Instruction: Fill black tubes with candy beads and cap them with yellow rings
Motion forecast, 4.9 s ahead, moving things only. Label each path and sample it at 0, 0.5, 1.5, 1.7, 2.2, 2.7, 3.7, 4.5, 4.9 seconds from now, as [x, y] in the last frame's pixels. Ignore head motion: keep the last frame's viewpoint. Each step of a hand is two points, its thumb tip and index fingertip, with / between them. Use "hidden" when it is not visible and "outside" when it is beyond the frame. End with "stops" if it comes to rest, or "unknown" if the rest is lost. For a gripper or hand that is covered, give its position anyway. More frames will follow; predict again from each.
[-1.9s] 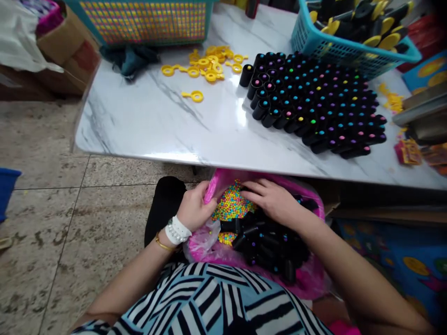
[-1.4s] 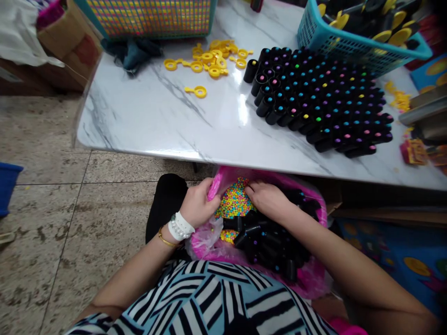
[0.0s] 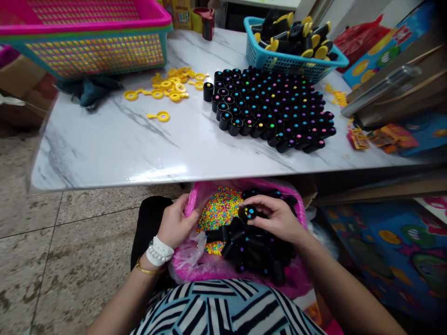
pink plastic-lined basket of beads and tubes: [240, 235] [241, 226] [241, 237] [239, 237] [239, 236] [237, 237] [240, 236] [242, 227] [246, 235]
black tube with blue dot: [247, 213] [335, 154] [329, 149] stops
black tube with blue dot: hidden hidden [218, 211] [228, 206] [232, 203] [231, 205] [214, 224] [337, 159] [321, 153]
left hand: [199, 208]/[198, 199] [198, 206]/[194, 196] [198, 213]/[199, 203] [197, 214]/[198, 205] [195, 215]/[198, 204] [196, 216]/[198, 207] [198, 216]/[199, 208] [198, 210]/[195, 198] [200, 213]/[198, 202]
right hand: [247, 222]/[242, 206] [328, 158]/[334, 154] [223, 217]/[216, 208] [231, 209]/[225, 204] [233, 210]/[225, 202] [234, 208]/[228, 201] [219, 226]/[208, 225] [328, 163]/[336, 159] [320, 175]/[327, 172]

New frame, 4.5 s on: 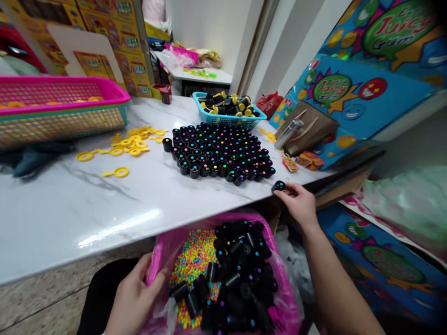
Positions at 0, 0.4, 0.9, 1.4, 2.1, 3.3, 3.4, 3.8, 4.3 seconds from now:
pink plastic-lined basket of beads and tubes: [218, 277] [223, 288] [215, 293] [214, 293] [213, 290] [214, 292] [212, 294] [213, 292] [215, 290]
black tube with blue dot: [279, 187] [269, 184] [269, 184] [269, 184] [269, 184] hidden hidden hidden hidden
black tube with blue dot: hidden hidden hidden hidden [266, 197] [248, 200] stops
black tube with purple dot: hidden hidden hidden hidden hidden [210, 273] [209, 280] [196, 284] hidden
left hand: [165, 272]/[162, 257] [167, 276]/[166, 262] [164, 286]/[166, 272] [164, 286]/[165, 274] [165, 276]/[163, 261] [164, 285]/[166, 271] [164, 285]/[166, 272] [163, 284]/[166, 272] [165, 280]/[166, 268]
right hand: [274, 191]/[279, 186] [270, 203]/[275, 199] [215, 282]/[213, 279] [201, 287]/[194, 284] [265, 202]/[269, 194] [212, 279]/[210, 275] [212, 276]/[213, 275] [197, 295]/[188, 280] [190, 299]/[185, 297]

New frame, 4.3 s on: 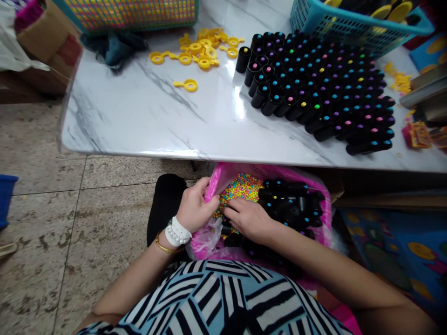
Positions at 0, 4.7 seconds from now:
pink plastic-lined basket of beads and tubes: [263, 221] [261, 204]
left hand: [218, 196]/[219, 188] [216, 186]/[210, 174]
right hand: [230, 217]/[226, 215] outside/[434, 52]

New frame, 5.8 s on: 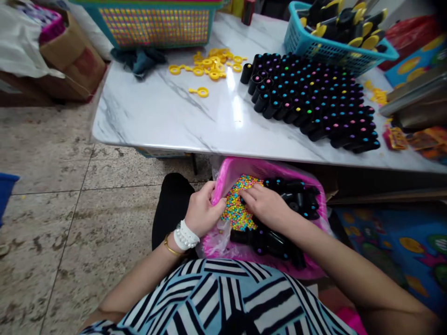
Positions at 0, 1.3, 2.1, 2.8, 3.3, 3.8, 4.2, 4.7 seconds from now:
pink plastic-lined basket of beads and tubes: [264, 216] [261, 216] [261, 207] [264, 214] [261, 213] [259, 214] [265, 215] [259, 215]
black tube with blue dot: [243, 199] [262, 201] [377, 140] stops
black tube with blue dot: hidden hidden hidden [250, 200] [232, 202] [249, 205] [237, 206] [246, 203]
left hand: [225, 199]/[224, 195] [221, 190]/[220, 185] [221, 188]/[216, 179] [223, 196]/[223, 189] [221, 196]/[221, 191] [220, 195]/[221, 188] [225, 197]/[225, 191] [219, 195]/[218, 190]
right hand: [244, 203]/[241, 199] [263, 209]/[258, 196] [391, 147]/[395, 139] [247, 218]/[246, 203] [236, 206]/[234, 204] [252, 210]/[244, 201] [238, 213]/[236, 210] [252, 207]/[245, 199]

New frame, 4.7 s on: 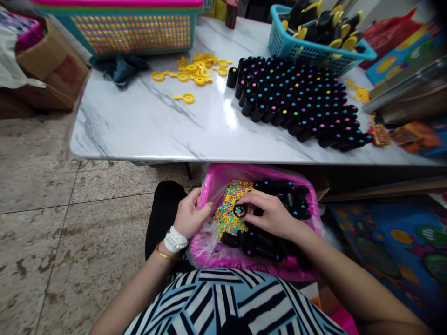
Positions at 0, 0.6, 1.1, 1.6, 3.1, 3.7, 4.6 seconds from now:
black tube with blue dot: [240, 210] [254, 193] [300, 171] [320, 143] [320, 143] [320, 143] hidden
black tube with blue dot: hidden hidden hidden hidden [242, 209] [251, 208] [314, 146]
left hand: [212, 203]/[211, 198] [212, 198]/[212, 192] [213, 197]/[211, 190] [213, 196]/[210, 188] [214, 204]/[214, 196] [214, 203]/[213, 196] [214, 200]/[213, 192]
right hand: [246, 213]/[239, 206] [263, 211]/[254, 200] [294, 180]/[299, 169] [316, 152]/[315, 159] [251, 210]/[241, 203] [254, 211]/[249, 202] [296, 165]/[295, 170]

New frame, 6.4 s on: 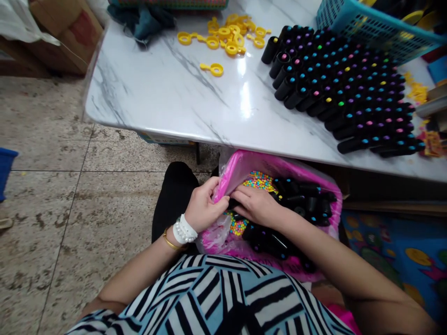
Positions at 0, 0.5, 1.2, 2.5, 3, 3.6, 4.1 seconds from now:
pink plastic-lined basket of beads and tubes: [271, 214] [265, 210] [274, 205] [272, 216] [258, 206] stops
black tube with purple dot: hidden hidden [256, 173] [240, 192] [240, 188] [247, 191] [248, 188]
left hand: [228, 198]/[229, 190] [228, 190]/[226, 183] [229, 174]/[230, 174] [231, 189]/[239, 181] [215, 182]/[221, 177] stops
right hand: [235, 207]/[231, 202] [252, 196]/[249, 196] [254, 179]/[248, 171] [243, 194]/[237, 192] [243, 205]/[240, 195] [253, 195]/[250, 190] [249, 197]/[250, 188]

